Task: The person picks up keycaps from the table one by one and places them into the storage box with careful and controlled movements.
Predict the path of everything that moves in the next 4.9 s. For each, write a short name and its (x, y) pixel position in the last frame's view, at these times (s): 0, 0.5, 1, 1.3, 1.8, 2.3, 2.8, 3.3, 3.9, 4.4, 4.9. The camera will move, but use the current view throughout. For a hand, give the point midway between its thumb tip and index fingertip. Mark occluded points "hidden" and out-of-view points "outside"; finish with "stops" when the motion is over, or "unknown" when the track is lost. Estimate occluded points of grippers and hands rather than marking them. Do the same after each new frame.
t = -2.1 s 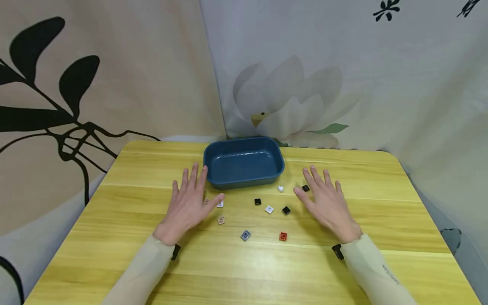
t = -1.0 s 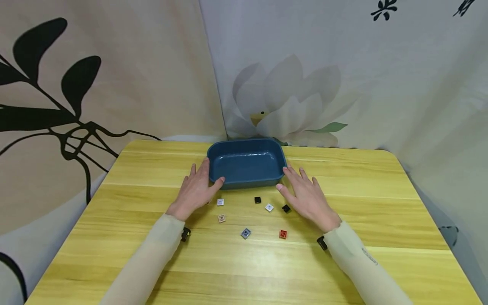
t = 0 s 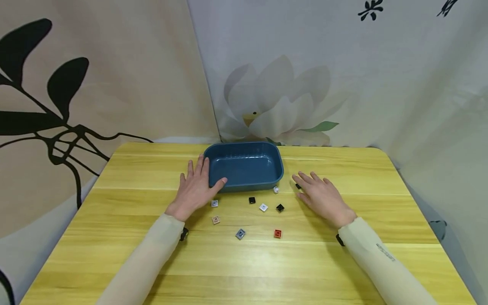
black keycap: (298, 186) (299, 185) (299, 185) (290, 175) (269, 166) (262, 168) (261, 172) (262, 176) stops
right hand: (291, 185) (296, 191) (291, 186) (281, 177) (260, 169) (252, 170) (252, 174) (261, 168) (268, 203) (266, 234) (270, 240)

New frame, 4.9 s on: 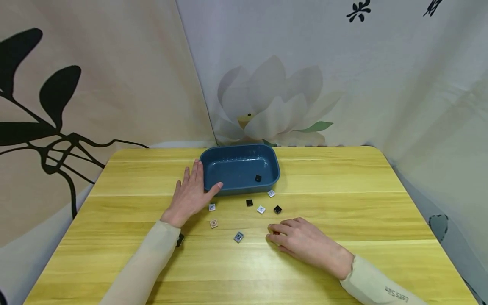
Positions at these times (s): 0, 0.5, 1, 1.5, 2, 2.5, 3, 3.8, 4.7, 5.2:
red keycap: (276, 231) (276, 226) (277, 221) (271, 205) (265, 190) (254, 177) (248, 175) hidden (249, 177) (249, 177)
right hand: (267, 241) (274, 239) (269, 226) (262, 209) (256, 190) (246, 178) (241, 177) (242, 173) (263, 190) (267, 204)

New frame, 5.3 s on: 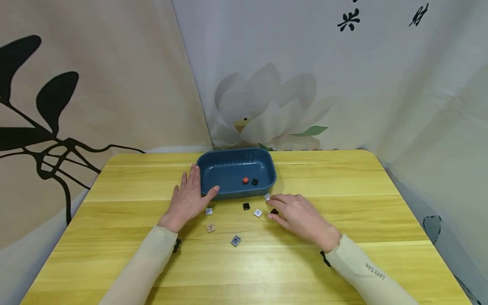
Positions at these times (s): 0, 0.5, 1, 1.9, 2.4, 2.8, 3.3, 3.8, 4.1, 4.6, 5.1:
black keycap: (274, 212) hidden hidden (276, 207) (273, 193) (268, 180) (259, 170) (255, 169) stops
right hand: (263, 210) (265, 219) (272, 219) (270, 208) (267, 194) (260, 181) (252, 172) (248, 171) (247, 171) (246, 171) (254, 170)

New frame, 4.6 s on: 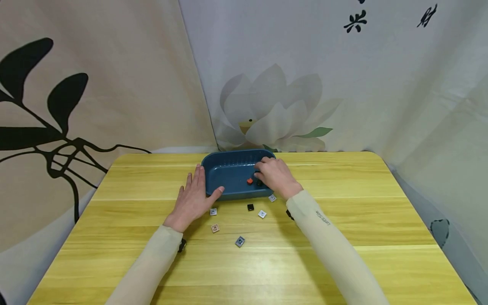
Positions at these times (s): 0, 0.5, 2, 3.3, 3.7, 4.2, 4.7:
white keycap: (272, 198) (272, 198) (272, 198) hidden hidden (286, 198) (286, 189)
right hand: (250, 172) (259, 171) (268, 204) (272, 206) (275, 204) (278, 199) (278, 191)

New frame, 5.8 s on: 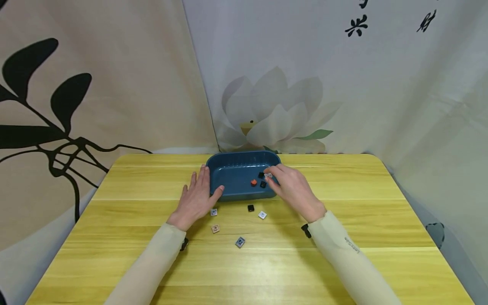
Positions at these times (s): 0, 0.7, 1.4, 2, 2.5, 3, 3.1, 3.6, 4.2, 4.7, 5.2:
white keycap: (268, 175) (261, 178) (258, 189) stops
white keycap: (262, 215) (262, 215) (262, 215) (262, 215) (262, 215) hidden hidden hidden (264, 215) (266, 194) (264, 181)
right hand: (260, 178) (252, 180) (251, 177) (250, 195) (251, 217) (253, 222) (254, 222) (258, 220) (259, 214) (260, 196) (256, 183)

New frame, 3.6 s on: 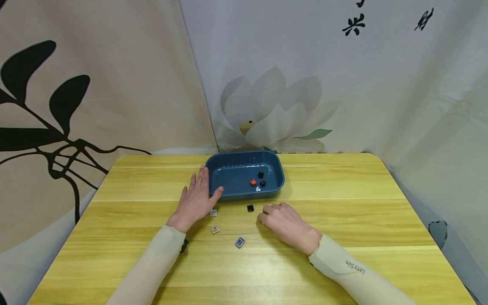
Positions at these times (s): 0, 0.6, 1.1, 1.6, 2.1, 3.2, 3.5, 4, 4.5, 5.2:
white keycap: hidden (263, 215) (265, 194) (263, 181) (258, 176) (260, 187) stops
right hand: (258, 220) (258, 215) (259, 196) (255, 183) (251, 176) (260, 169) (273, 166) stops

